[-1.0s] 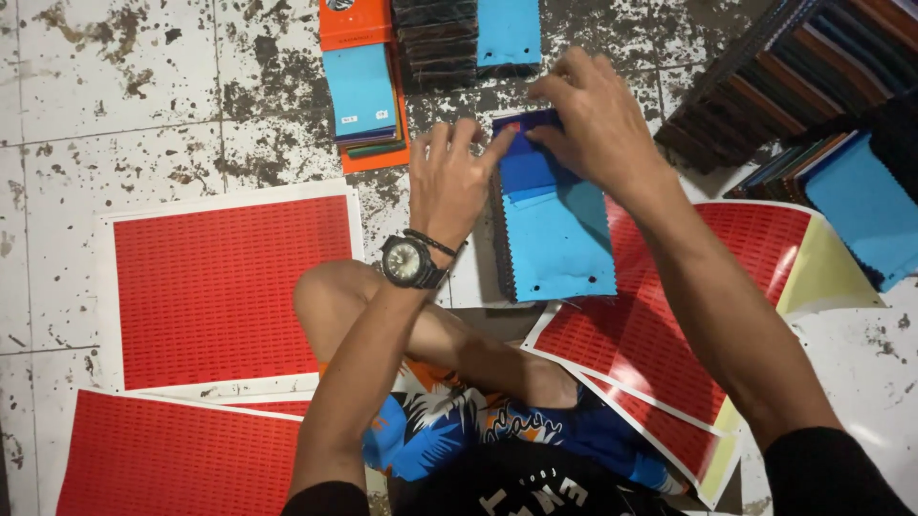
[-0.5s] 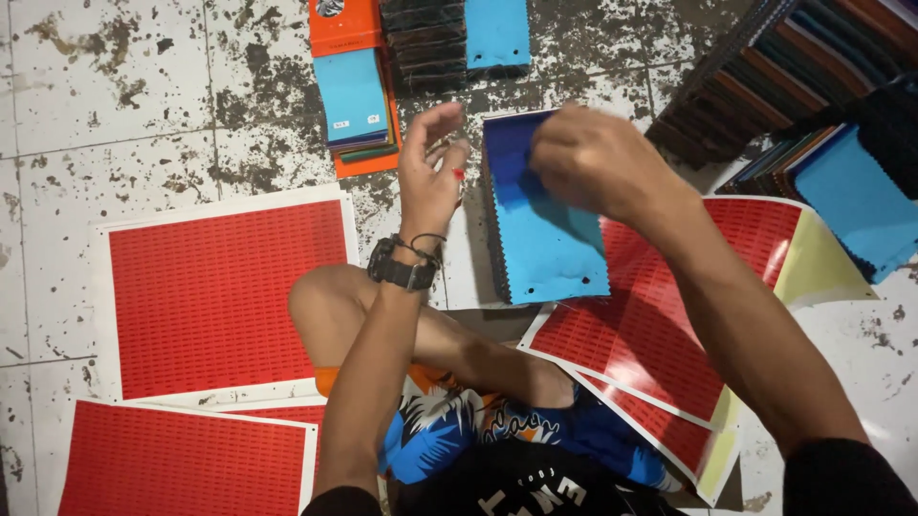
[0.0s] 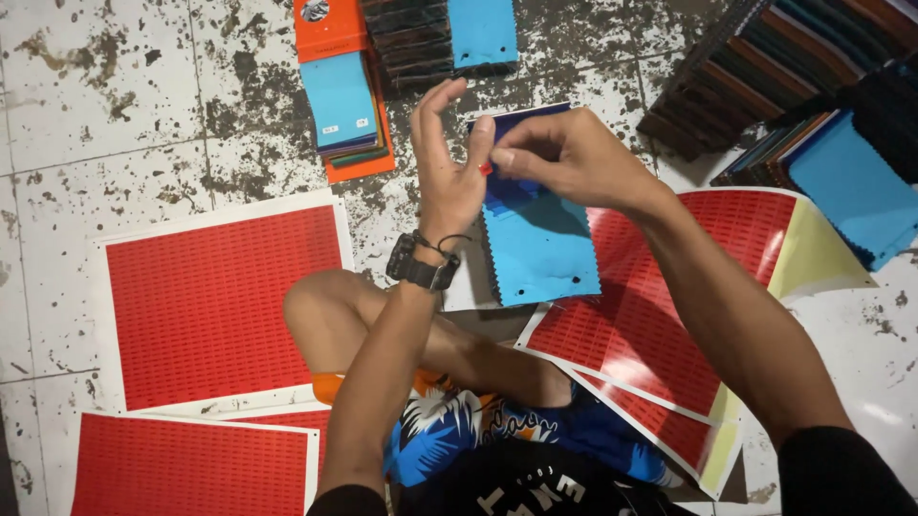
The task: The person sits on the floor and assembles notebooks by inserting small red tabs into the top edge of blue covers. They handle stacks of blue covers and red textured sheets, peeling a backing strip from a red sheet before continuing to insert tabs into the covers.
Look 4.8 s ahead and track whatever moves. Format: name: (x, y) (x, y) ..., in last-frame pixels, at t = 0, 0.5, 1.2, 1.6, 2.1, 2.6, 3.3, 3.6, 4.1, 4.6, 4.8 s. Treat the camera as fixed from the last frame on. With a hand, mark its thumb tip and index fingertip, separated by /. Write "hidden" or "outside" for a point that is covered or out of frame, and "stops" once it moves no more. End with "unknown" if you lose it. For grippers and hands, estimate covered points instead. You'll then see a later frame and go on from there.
small red sticker tab: (486, 169) (493, 158) (495, 152) (485, 136) (485, 131) (484, 130) hidden hidden hidden hidden hidden
small red sticker tab: hidden hidden hidden hidden hidden hidden (434, 191) (491, 186) (494, 180) (497, 148) (489, 135)
left hand: (485, 121)/(464, 88) (473, 141)/(481, 117) (491, 161)/(487, 151) (461, 149)/(461, 138) (454, 170)/(473, 136) (444, 158)/(479, 126) (444, 114)/(446, 89) (486, 100)/(483, 70) (485, 97)/(481, 74) (445, 117)/(441, 106) (461, 138)/(464, 109)
right hand: (496, 165)/(491, 169) (502, 161)/(500, 164) (505, 151)/(504, 154) (497, 134)/(498, 141) (502, 126)/(500, 142) (509, 130)/(512, 100) (536, 185)/(527, 179) (509, 177)/(498, 173) (507, 186)/(495, 176) (510, 148)/(509, 154) (501, 135)/(500, 139)

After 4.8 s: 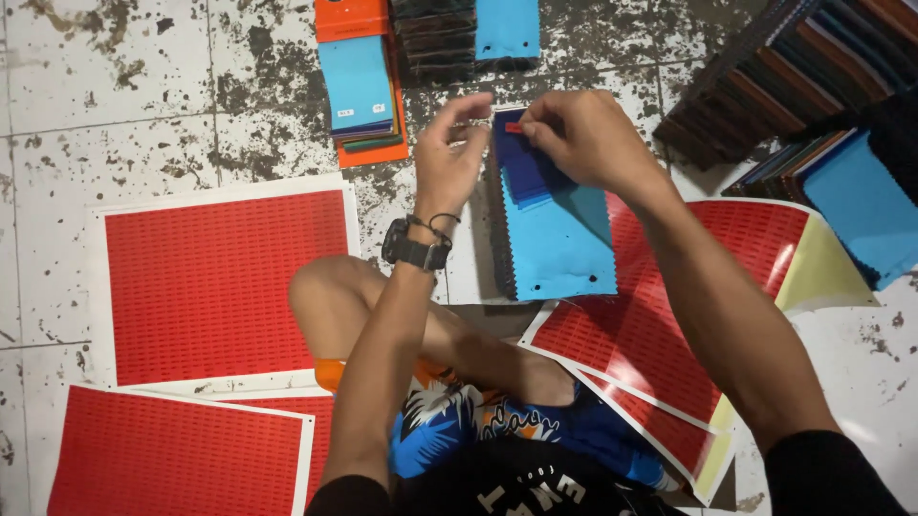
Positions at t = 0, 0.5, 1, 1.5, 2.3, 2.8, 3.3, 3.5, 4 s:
left hand: (484, 128)/(491, 99) (506, 125)/(502, 110) (513, 120)/(503, 107) (510, 149)/(507, 122) (507, 159)/(509, 117) (478, 129)/(507, 112) (514, 167)/(527, 162) (514, 166)/(528, 160) (507, 163)/(516, 150)
right hand: (526, 128)/(524, 132) (526, 123)/(524, 130) (539, 117)/(546, 107) (554, 141)/(558, 135) (545, 173)/(528, 99) (555, 138)/(534, 110) (567, 305)/(558, 289) (569, 341)/(566, 324) (599, 274)/(615, 249)

